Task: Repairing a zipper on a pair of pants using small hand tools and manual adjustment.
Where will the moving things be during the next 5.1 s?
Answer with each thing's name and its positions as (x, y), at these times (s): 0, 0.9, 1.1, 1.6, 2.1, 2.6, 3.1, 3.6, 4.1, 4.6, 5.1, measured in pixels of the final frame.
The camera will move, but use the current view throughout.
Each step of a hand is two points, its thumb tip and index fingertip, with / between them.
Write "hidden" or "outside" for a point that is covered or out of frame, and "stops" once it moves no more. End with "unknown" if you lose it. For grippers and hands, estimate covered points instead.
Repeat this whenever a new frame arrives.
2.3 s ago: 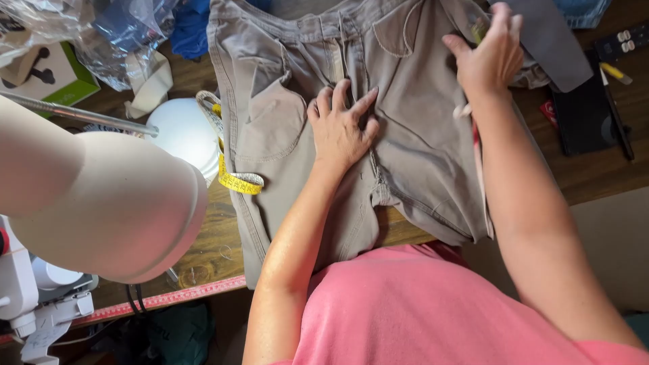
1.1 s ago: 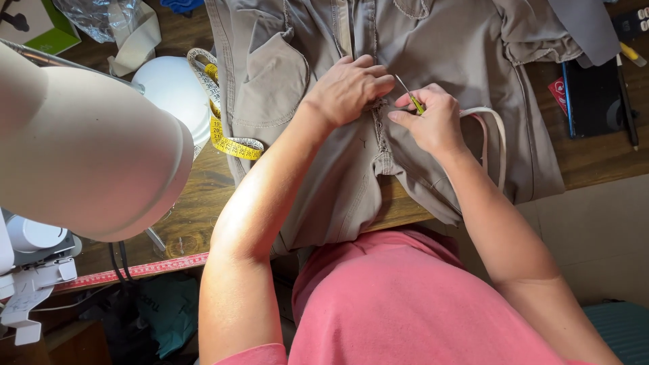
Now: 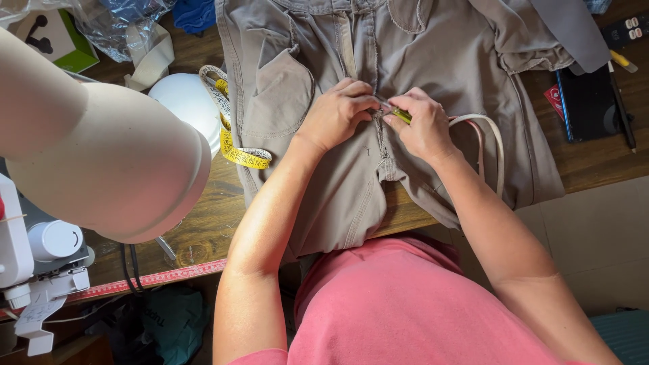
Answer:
yellow-green thread snips with ribbon: (400, 114) (406, 110) (422, 123) (400, 110) (407, 109) (389, 108) (389, 108) (395, 108) (405, 101) stops
right hand: (387, 119)/(390, 103) (392, 121)/(398, 104) (408, 131)/(414, 120) (391, 118)/(391, 111) (393, 113)/(393, 100) (379, 119)/(380, 111) (374, 122)/(379, 111) (382, 128)/(381, 111) (397, 111)/(397, 105) (391, 114)/(390, 106) (392, 110)/(389, 103)

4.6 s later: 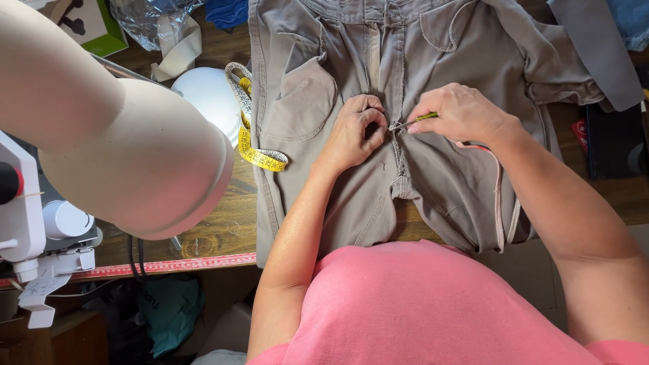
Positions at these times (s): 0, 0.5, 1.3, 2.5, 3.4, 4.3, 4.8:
yellow-green thread snips with ribbon: (424, 118) (424, 116) (422, 116) hidden (403, 123) (412, 150) (410, 152)
left hand: (386, 131)/(382, 130) (386, 129)/(383, 129) (385, 128)/(382, 128) (395, 123)/(394, 120) (393, 122)/(392, 118) (390, 127)/(395, 126) (387, 127)/(393, 127)
right hand: (412, 130)/(411, 122) (413, 126)/(411, 119) (415, 125)/(413, 120) (397, 123)/(428, 125) (394, 133)/(416, 128) (415, 127)/(400, 154) (412, 129)/(399, 155)

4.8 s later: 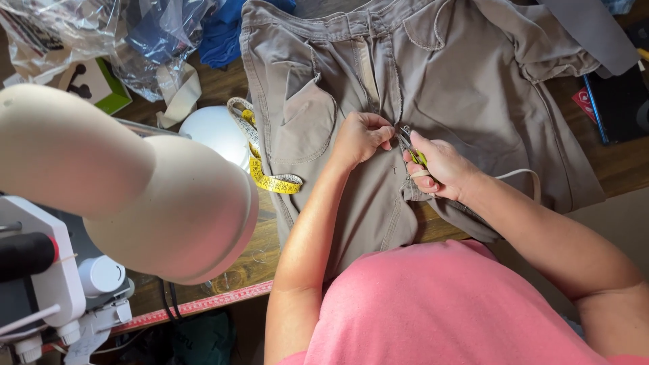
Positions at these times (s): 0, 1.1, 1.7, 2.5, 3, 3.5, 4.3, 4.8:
left hand: (389, 134)/(395, 133) (396, 128)/(392, 134) (404, 125)/(388, 132) (387, 128)/(394, 131) stops
right hand: (414, 131)/(406, 158) (404, 137)/(406, 160) (403, 137)/(405, 162) (402, 133)/(402, 158) (404, 131)/(401, 155) (404, 152)/(400, 165) (406, 154)/(399, 162) (403, 140)/(394, 156)

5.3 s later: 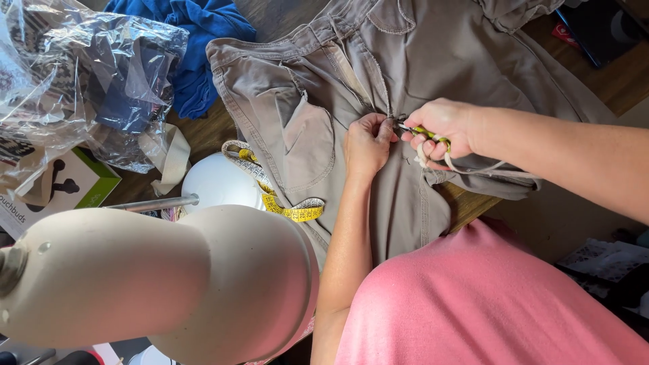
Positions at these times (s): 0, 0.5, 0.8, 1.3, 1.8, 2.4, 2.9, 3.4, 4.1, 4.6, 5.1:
yellow-green thread snips with ribbon: (422, 132) (422, 135) (422, 142) (419, 134) (420, 137) (417, 135) (418, 134) (446, 137) (448, 115) (437, 116) (437, 115)
left hand: (387, 122)/(395, 126) (389, 121)/(395, 126) (389, 122)/(395, 127) (389, 121)/(395, 126) (388, 122)/(395, 127) (388, 122)/(394, 127) (389, 121)/(395, 126) (390, 120)/(395, 124) (411, 142)/(402, 122) (428, 148)/(406, 134) (452, 197)/(443, 175)
right hand: (408, 127)/(409, 139) (407, 130)/(411, 142) (402, 131)/(408, 144) (407, 125)/(407, 141) (401, 127)/(408, 143) (399, 124)/(408, 141) (402, 122)/(409, 141) (432, 115)/(434, 141) (436, 123)/(439, 112) (425, 123)/(431, 115) (421, 124)/(432, 113)

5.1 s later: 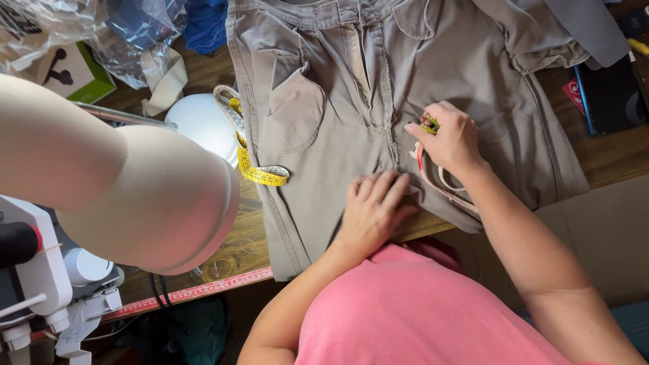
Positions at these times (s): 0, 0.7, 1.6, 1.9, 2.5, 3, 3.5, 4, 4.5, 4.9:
gray-beige pants: (391, 122) (388, 127) (394, 133) (393, 136) (392, 139) (388, 140) (391, 141) (394, 137) (393, 134) (392, 130)
left hand: (410, 202)/(407, 178) (399, 196)/(398, 182) (414, 169)/(404, 177) (415, 172)/(404, 174) (413, 171)/(403, 179) (405, 180)/(396, 186) (408, 179)/(406, 149) (412, 175)/(399, 145) (398, 141)/(388, 140) (389, 141)/(388, 140)

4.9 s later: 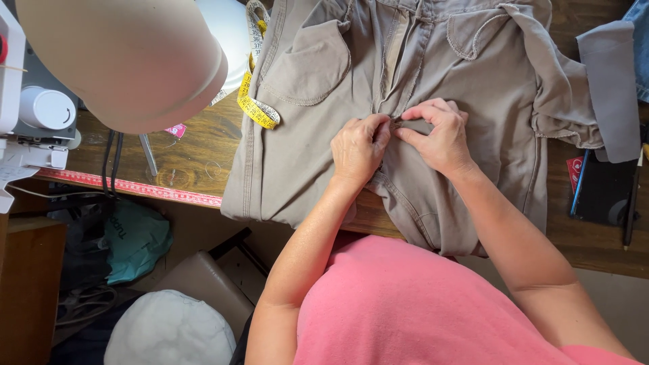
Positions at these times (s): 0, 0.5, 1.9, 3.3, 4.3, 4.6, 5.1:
left hand: (386, 126)/(385, 124) (399, 120)/(388, 125) (396, 116)/(388, 117) (393, 121)/(381, 113) (392, 128)/(388, 126) (397, 127)/(386, 127) (381, 122)/(368, 99)
right hand: (400, 133)/(406, 119) (400, 128)/(400, 126) (413, 149)/(401, 140) (418, 153)/(402, 137) (403, 132)/(400, 133) (395, 108)/(389, 102) (392, 107)/(390, 107)

